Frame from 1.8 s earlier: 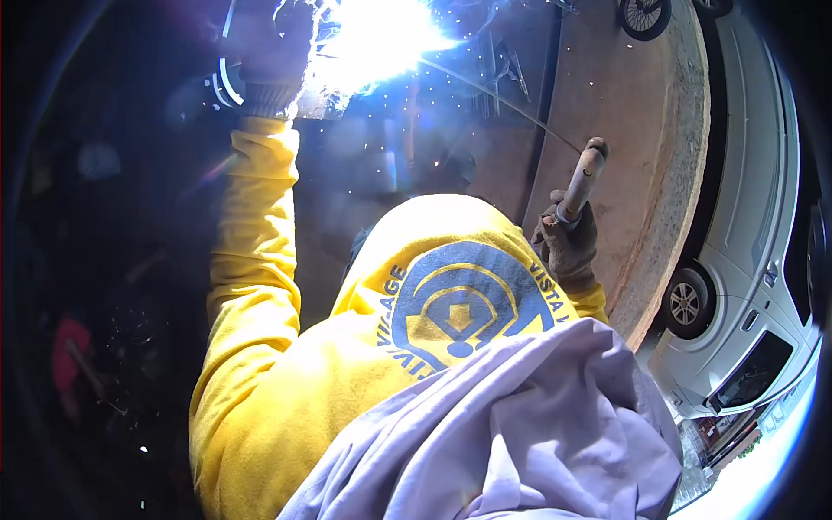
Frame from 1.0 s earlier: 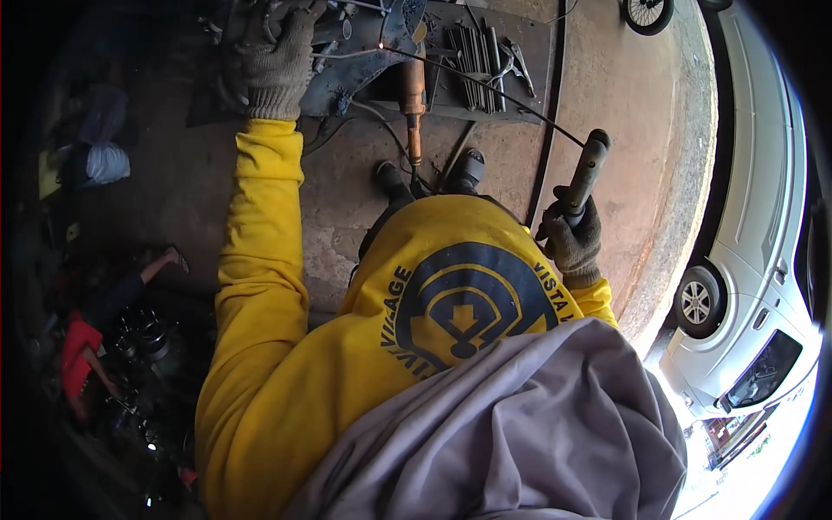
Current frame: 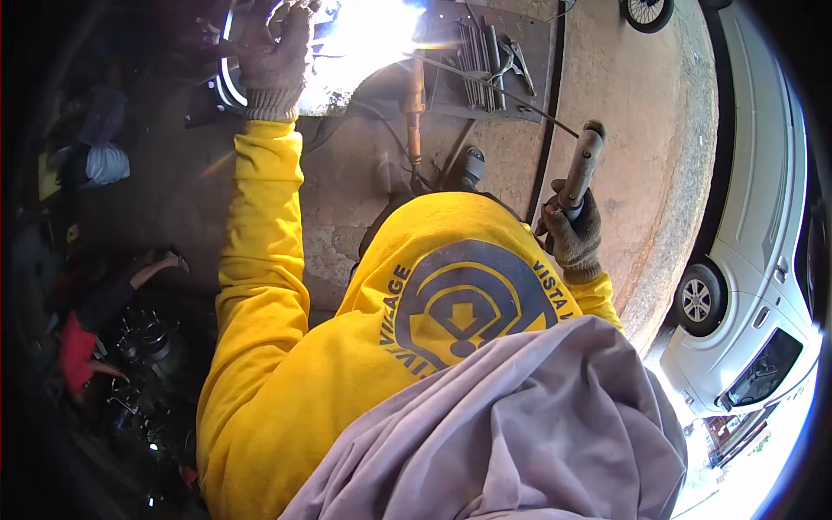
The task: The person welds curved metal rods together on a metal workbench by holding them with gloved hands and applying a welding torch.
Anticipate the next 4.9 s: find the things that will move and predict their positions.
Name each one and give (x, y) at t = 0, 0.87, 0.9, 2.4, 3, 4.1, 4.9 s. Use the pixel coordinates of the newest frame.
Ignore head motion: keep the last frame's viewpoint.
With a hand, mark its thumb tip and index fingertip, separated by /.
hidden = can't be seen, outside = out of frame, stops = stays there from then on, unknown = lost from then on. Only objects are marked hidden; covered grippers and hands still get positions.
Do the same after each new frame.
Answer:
welding electrode holder with rod: (582, 166) (593, 168) (592, 167) (580, 167) (598, 173) (581, 171) (589, 170)
left hand: (304, 12)/outside (300, 9)/outside (301, 10)/outside (293, 17)/(284, 1) (287, 18)/(272, 2) (288, 33)/(268, 15) (289, 27)/(273, 13)

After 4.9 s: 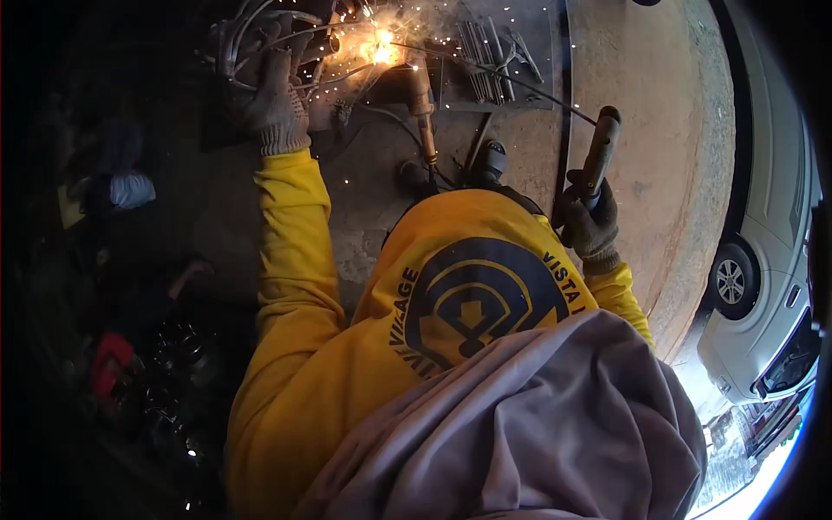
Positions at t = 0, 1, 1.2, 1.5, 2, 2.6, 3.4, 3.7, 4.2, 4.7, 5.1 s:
welding electrode holder with rod: (599, 153) (596, 156) (603, 153) (607, 152) (616, 154) (617, 153) (629, 145) (647, 159) (659, 140) (641, 102) (647, 110)
curved metal rod frame: (299, 52) (315, 36) (315, 36) (313, 40) (331, 41) (364, 20) outside outside (398, 53) (360, 106) (372, 101)
left hand: (276, 52)/(258, 42) (337, 51)/(304, 12) (345, 56)/(316, 5) (344, 29)/outside outside (336, 33)/outside outside outside (308, 83)/(311, 71) (305, 156)/(301, 148) (304, 142)/(302, 137)
right hand: (570, 201)/(570, 174) (569, 199)/(570, 174) (572, 195)/(574, 171) (576, 193)/(577, 170) (581, 189)/(583, 169) (585, 183)/(586, 167) (596, 164)/(598, 155) (614, 169)/(614, 163) (629, 155)/(626, 150) (615, 129)/(611, 121) (617, 135)/(613, 124)

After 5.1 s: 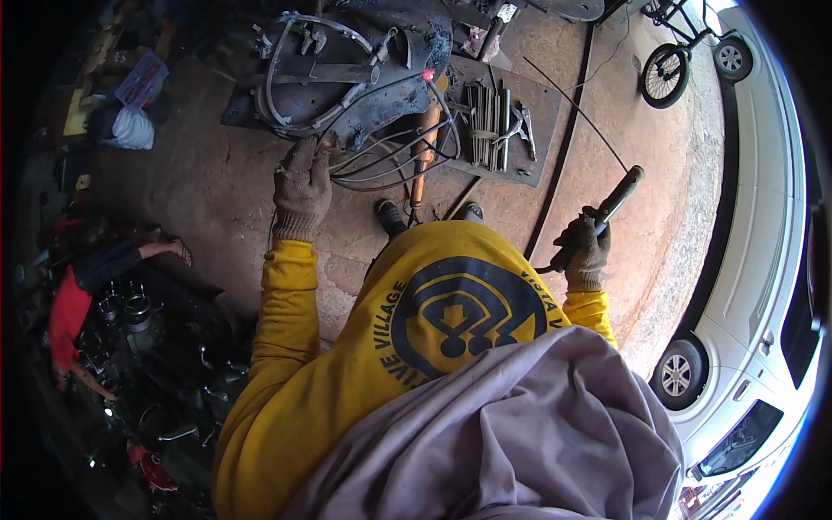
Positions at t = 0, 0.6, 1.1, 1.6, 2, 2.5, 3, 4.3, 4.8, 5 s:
welding electrode holder with rod: (618, 199) (601, 202) (595, 203) (573, 209) (574, 212) (573, 208) (606, 170) outside outside outside
curved metal rod frame: (393, 134) (377, 141) (382, 151) (379, 149) (379, 145) (379, 144) (380, 146) (382, 151) (387, 153) (389, 149)
left hand: (327, 147)/(326, 142) (330, 162)/(326, 145) (336, 157)/(335, 136) (351, 168)/(335, 120) (343, 171)/(335, 127) (344, 171)/(333, 127) (346, 172)/(333, 126) (350, 178)/(334, 138) (352, 179)/(339, 131) (355, 178)/(341, 129)
right hand: (585, 216)/(585, 206) (569, 224)/(570, 214) (563, 227)/(565, 217) (542, 245)/(547, 225) (541, 247)/(547, 226) (541, 246)/(547, 226) (562, 204)/(576, 186) outside unknown

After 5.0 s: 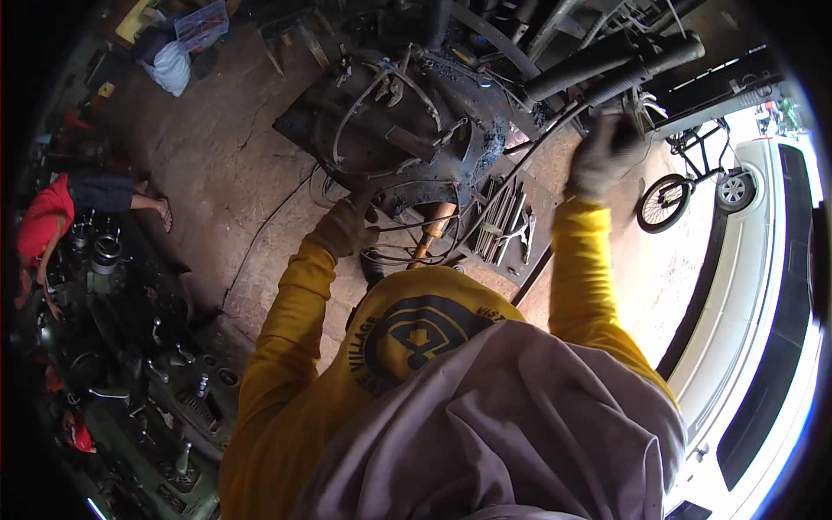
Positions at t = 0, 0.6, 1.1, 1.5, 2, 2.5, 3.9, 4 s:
ball-peen hammer: hidden hidden hidden hidden (492, 118) hidden (481, 231) (478, 227)
right hand: (591, 103)/(609, 99) (469, 112)/(481, 109) (458, 102)/(461, 99) (485, 103)/(485, 105) (498, 134)/(491, 128) (532, 92)/(533, 87) (483, 263)/(483, 263) (483, 262)/(482, 262)

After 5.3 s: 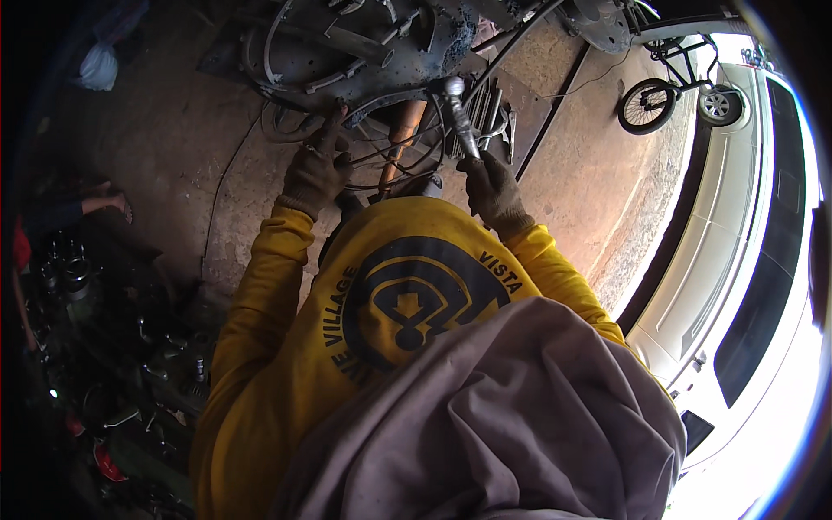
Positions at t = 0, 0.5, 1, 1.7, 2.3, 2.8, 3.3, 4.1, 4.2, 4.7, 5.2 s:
welding electrode holder with rod: hidden hidden hidden hidden hidden hidden hidden (575, 256) (572, 270) (545, 259) (539, 257)
ball-peen hammer: (463, 125) (457, 122) (455, 119) (476, 52) hidden hidden hidden hidden hidden hidden hidden
right hand: (470, 161)/(462, 171) (466, 157)/(458, 171) (466, 157)/(460, 169) (481, 92)/(474, 98) outside outside unknown

